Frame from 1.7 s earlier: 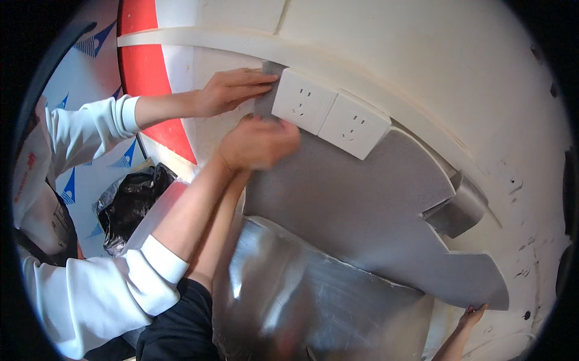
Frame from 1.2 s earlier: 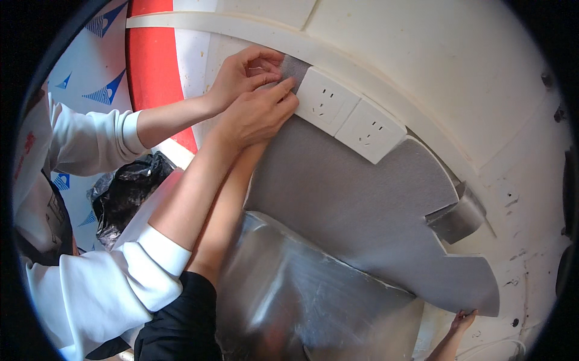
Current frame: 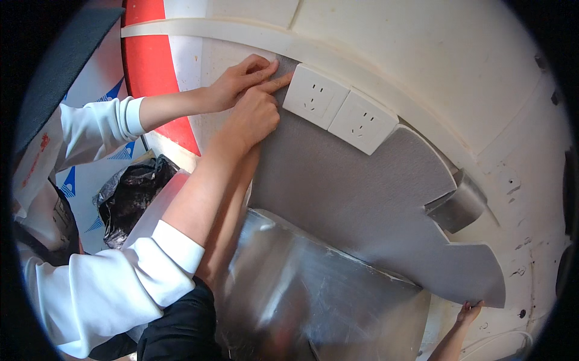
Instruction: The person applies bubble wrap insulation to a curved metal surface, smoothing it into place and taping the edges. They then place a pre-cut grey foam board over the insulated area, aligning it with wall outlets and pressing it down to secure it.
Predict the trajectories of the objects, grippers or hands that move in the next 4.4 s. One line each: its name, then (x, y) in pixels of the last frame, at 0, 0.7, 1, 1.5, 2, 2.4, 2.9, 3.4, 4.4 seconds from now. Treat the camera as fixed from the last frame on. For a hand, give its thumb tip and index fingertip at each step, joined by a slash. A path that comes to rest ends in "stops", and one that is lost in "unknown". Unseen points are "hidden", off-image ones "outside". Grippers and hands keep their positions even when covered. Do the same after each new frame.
grey foam board: (365, 200) (368, 200) (366, 200) (371, 206) (360, 197) (364, 201) (363, 203) (366, 197) (386, 217)
left hand: (266, 68)/(273, 61) (268, 95)/(274, 81) (268, 96)/(272, 94) (270, 136)/(277, 123) (256, 147)/(254, 137) (257, 170)/(253, 171) (254, 165)/(251, 166) (247, 170)/(253, 171) (401, 167)/(399, 127)

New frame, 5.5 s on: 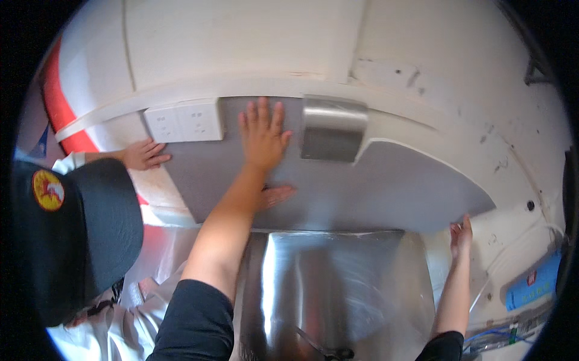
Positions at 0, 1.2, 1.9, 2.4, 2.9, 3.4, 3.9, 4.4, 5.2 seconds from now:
grey foam board: (303, 185) (314, 173) (324, 173) (319, 166) (318, 169) (299, 173) stops
left hand: (287, 129)/(279, 102) (346, 174)/(349, 147) (375, 151)/(374, 123) (402, 164)/(419, 145) (407, 159)/(423, 145) (403, 157)/(422, 150) (296, 219)/(314, 218) (210, 199)/(192, 201) (184, 215)/(192, 215)
right hand: (468, 215)/(462, 214) (456, 177)/(451, 183) (451, 165)/(443, 171) (448, 157)/(440, 171) (421, 167)/(435, 160) (411, 204)/(420, 209) (376, 170)/(400, 164) (317, 221)/(301, 217) (353, 236)/(337, 231)

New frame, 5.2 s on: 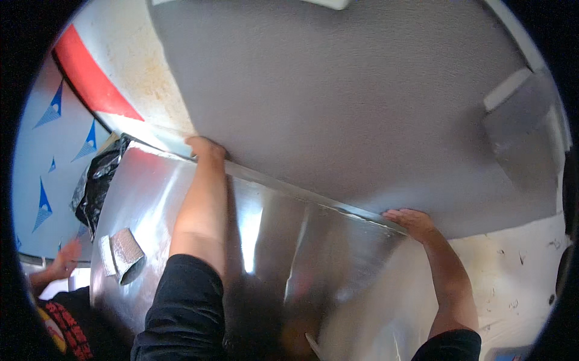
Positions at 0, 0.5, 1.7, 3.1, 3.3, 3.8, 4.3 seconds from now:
left hand: (193, 137)/(205, 137) (288, 155)/(292, 157) (425, 60)/(428, 11) (237, 179)/(239, 158) (340, 158)/(364, 137) (267, 107)/(227, 92) unknown
right hand: (401, 225)/(388, 212) (355, 137)/(338, 109) (502, 144)/(522, 121) (420, 249)/(427, 240) (382, 166)/(382, 141) (461, 207)/(489, 206) (472, 240)/(470, 234)

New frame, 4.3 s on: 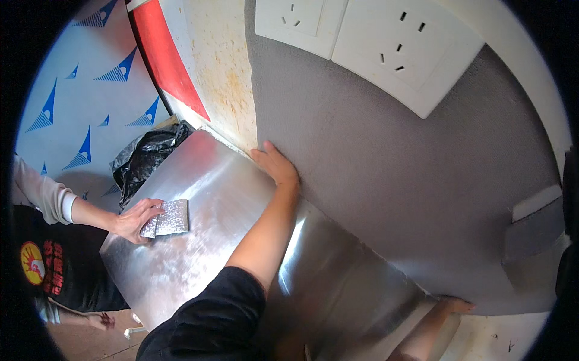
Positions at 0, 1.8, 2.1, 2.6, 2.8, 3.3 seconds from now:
silver bubble wrap scrap: (166, 218) (133, 283) (253, 337) (259, 330) (256, 303) hidden
right hand: (474, 301)/(473, 296) (318, 357)/(320, 354) outside (535, 262)/(543, 265) (547, 245)/(550, 254) (547, 253)/(552, 268)

